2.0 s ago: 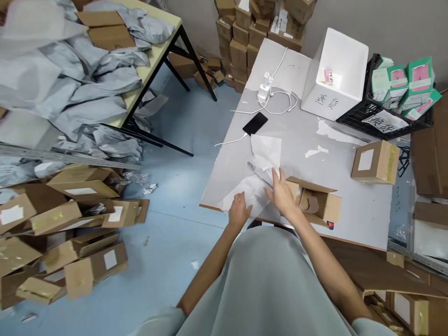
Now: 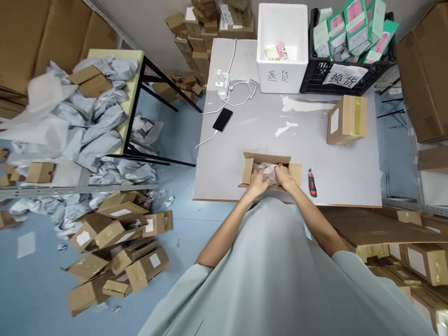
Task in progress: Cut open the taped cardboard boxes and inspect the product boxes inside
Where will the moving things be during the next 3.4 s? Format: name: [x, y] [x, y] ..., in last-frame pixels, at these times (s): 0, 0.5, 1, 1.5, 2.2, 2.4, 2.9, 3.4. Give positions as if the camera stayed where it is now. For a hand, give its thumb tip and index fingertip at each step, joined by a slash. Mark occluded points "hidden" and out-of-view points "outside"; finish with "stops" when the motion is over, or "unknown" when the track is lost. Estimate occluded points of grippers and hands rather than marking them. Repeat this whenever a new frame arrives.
open brown cardboard box: [270, 174] [270, 174] [267, 178] [221, 195] [77, 286] [35, 303] outside outside
white wrapping paper: [267, 173] [270, 176] [267, 177] [222, 197] [77, 286] [36, 304] outside outside
left hand: [273, 177]/[270, 169] [237, 167]/[238, 167] [244, 176]/[250, 180] [193, 210]/[211, 204] [42, 334]/[81, 303] outside/[51, 317] outside outside
right hand: [277, 174]/[275, 172] [308, 174]/[307, 172] [283, 178]/[283, 171] [241, 192]/[243, 179] [83, 269]/[108, 242] [32, 284]/[68, 257] outside outside

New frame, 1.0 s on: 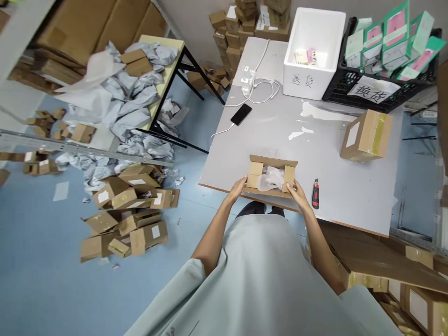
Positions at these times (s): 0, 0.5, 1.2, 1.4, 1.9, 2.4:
open brown cardboard box: [271, 179] [236, 181] [131, 218] [104, 227] [54, 229] outside
white wrapping paper: [271, 178] [223, 188] [85, 239] [52, 245] outside outside
left hand: [249, 173]/[254, 178] [194, 195]/[212, 193] [50, 272]/[85, 254] [17, 277]/[60, 260] outside/[9, 259] outside
right hand: [286, 183]/[288, 175] [241, 188]/[247, 176] [93, 225]/[118, 206] [52, 228]/[85, 212] outside/[19, 216] outside

